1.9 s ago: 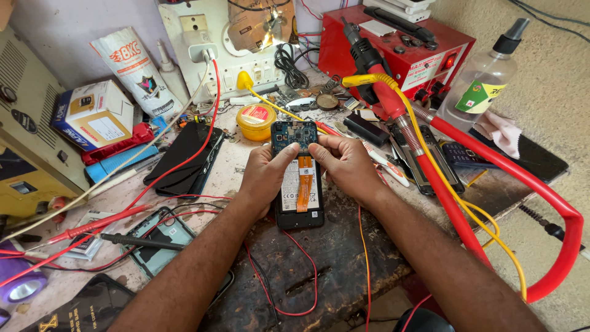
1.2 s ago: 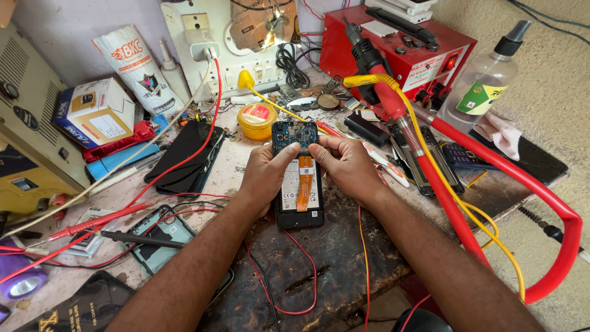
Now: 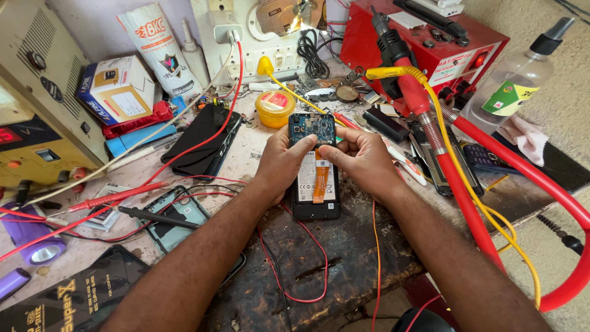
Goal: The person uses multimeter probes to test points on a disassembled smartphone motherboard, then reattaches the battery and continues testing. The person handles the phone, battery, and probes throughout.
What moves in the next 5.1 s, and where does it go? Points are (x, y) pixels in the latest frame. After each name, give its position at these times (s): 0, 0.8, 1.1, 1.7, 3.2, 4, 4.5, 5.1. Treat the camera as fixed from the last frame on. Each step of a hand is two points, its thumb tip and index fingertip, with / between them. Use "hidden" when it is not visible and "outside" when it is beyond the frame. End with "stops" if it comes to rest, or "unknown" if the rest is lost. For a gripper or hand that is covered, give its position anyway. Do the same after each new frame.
opened smartphone with battery and blue motherboard: (314, 167) (314, 167) (315, 167) (314, 167) (326, 128) (300, 156) (302, 160) (302, 162)
left hand: (313, 137)/(316, 134) (314, 138)/(317, 133) (315, 139)/(318, 134) (315, 138)/(317, 134) (313, 124)/(280, 106) (267, 137)/(317, 136) (275, 141)/(321, 142) (305, 164)/(317, 149)
right hand: (322, 151)/(319, 133) (322, 152)/(335, 140) (322, 154)/(332, 150) (322, 154)/(332, 155) (332, 139)/(320, 126) (315, 148)/(318, 133) (314, 153)/(326, 146) (330, 149)/(325, 132)

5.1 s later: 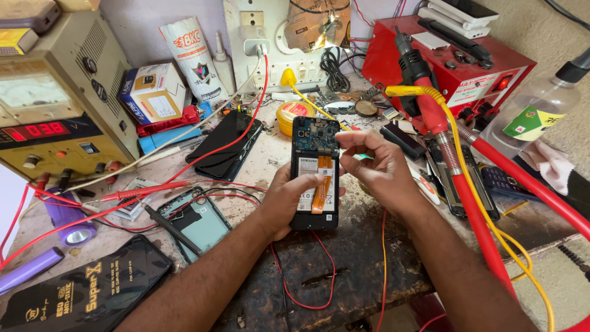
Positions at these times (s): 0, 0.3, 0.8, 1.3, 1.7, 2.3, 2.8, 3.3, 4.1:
opened smartphone with battery and blue motherboard: (315, 173) (322, 179) (315, 187) (321, 190) (335, 213) (340, 221) stops
left hand: (317, 175)/(331, 162) (328, 187)/(334, 175) (316, 172)/(318, 167) (308, 163)/(316, 175) (311, 190)/(298, 196) (296, 186)/(299, 183) (301, 188)/(302, 179) (306, 190)/(305, 177) (312, 200)/(307, 193)
right hand: (343, 162)/(339, 146) (332, 170)/(331, 155) (373, 132)/(366, 128) (335, 190)/(331, 155) (348, 211)/(340, 182) (343, 273)/(341, 250) (370, 182)/(367, 171) (353, 178)/(340, 170) (355, 197)/(336, 196)

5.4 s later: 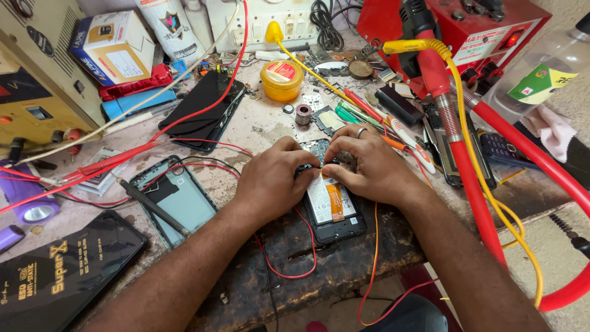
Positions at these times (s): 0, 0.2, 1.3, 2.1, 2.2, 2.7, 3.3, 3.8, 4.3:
red test probe: (361, 103) (361, 103) (361, 103) (363, 105) (361, 106) (347, 113) (232, 119) (252, 127) (255, 126)
orange test probe with clear tip: (393, 144) (393, 144) hidden hidden (384, 95) (357, 119) (377, 152) (335, 171) (360, 162)
left hand: (317, 175)/(316, 166) (317, 174)/(316, 165) (319, 170)/(315, 158) (301, 165)/(295, 154) (309, 166)/(298, 153) (298, 138)/(294, 100) (245, 99)/(283, 110) (264, 111)/(298, 124) (277, 117)/(295, 130)
right hand: (326, 174)/(330, 162) (326, 175)/(331, 164) (345, 141)/(346, 133) (391, 125)/(391, 111) (389, 108)/(392, 87) (355, 130)/(362, 105) (408, 136)/(374, 117) (321, 235)/(353, 171) (362, 216)/(360, 167)

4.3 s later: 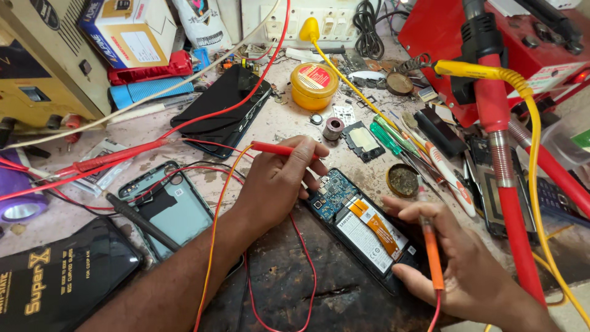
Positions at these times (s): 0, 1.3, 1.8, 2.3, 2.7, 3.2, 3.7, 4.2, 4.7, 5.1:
red test probe: (284, 151) (294, 156) stops
orange test probe with clear tip: (431, 249) (420, 188) (410, 187) stops
left hand: (309, 141)/(325, 157) (321, 161)/(319, 171) (322, 163)/(319, 174) stops
right hand: (392, 274)/(399, 217) (377, 197)/(373, 189) (376, 196)/(369, 186) (377, 198)/(372, 190) stops

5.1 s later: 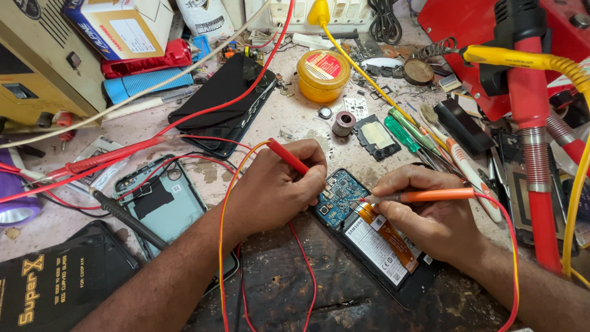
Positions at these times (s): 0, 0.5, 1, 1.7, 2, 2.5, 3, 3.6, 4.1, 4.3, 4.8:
opened smartphone with battery and blue motherboard: (377, 237) (377, 237) (377, 237) (377, 237) (377, 237) (377, 237) (377, 237) (376, 243) (368, 235) (368, 233) (358, 231)
red test probe: (294, 161) (294, 161) (294, 162) (294, 162) (288, 154) (291, 154) (354, 231) (409, 195) (457, 164) stops
orange test probe with clear tip: (424, 195) (422, 195) (421, 197) (433, 191) (439, 204) (401, 231) (406, 261) (466, 169) (486, 198) (495, 212) (495, 212)
left hand: (324, 172)/(321, 181) (324, 172)/(320, 181) (323, 173)/(320, 182) (322, 172)/(319, 181) (318, 158)/(319, 170) (323, 149)/(315, 143) (354, 184)/(330, 177) (372, 271)/(364, 158) (338, 261)/(343, 160) (336, 261)/(345, 158) (325, 271)/(331, 186)
right hand: (384, 208)/(379, 196) (383, 208)/(378, 196) (383, 209)/(378, 197) (390, 197)/(382, 189) (393, 187)/(383, 175) (359, 263)/(365, 182) (428, 260)/(390, 173) (514, 212)/(461, 147) (445, 218)/(445, 188) (397, 328)/(436, 242) (449, 228)/(447, 211)

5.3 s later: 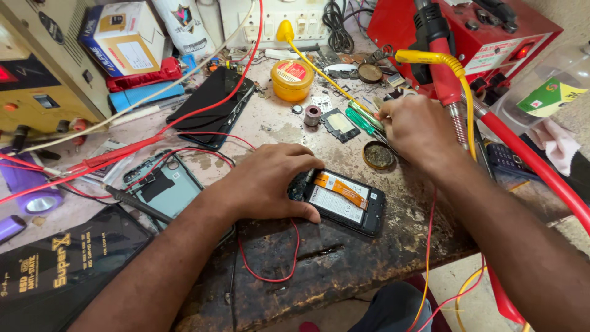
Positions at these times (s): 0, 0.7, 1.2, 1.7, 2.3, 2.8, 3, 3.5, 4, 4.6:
pale green precision screwdriver: (367, 117) (364, 119) (389, 113) (401, 152) (397, 154) (395, 155) (393, 153) (394, 155) (390, 155) (388, 154)
left hand: (314, 223)/(319, 166) (326, 229)/(334, 173) (305, 217)/(320, 155) (307, 217)/(319, 169) (307, 217)/(316, 143) (307, 218)/(316, 164) (307, 217)/(316, 163) (307, 217)/(316, 164) (308, 218)/(317, 164) (342, 203)/(341, 154)
right hand: (386, 121)/(382, 117) (376, 119)/(364, 97) (387, 122)/(397, 78) (398, 160)/(427, 123) (390, 163)/(421, 127) (388, 163)/(415, 125) (389, 163)/(413, 126) (389, 163)/(416, 126) (372, 173)/(409, 127) (374, 174)/(399, 130)

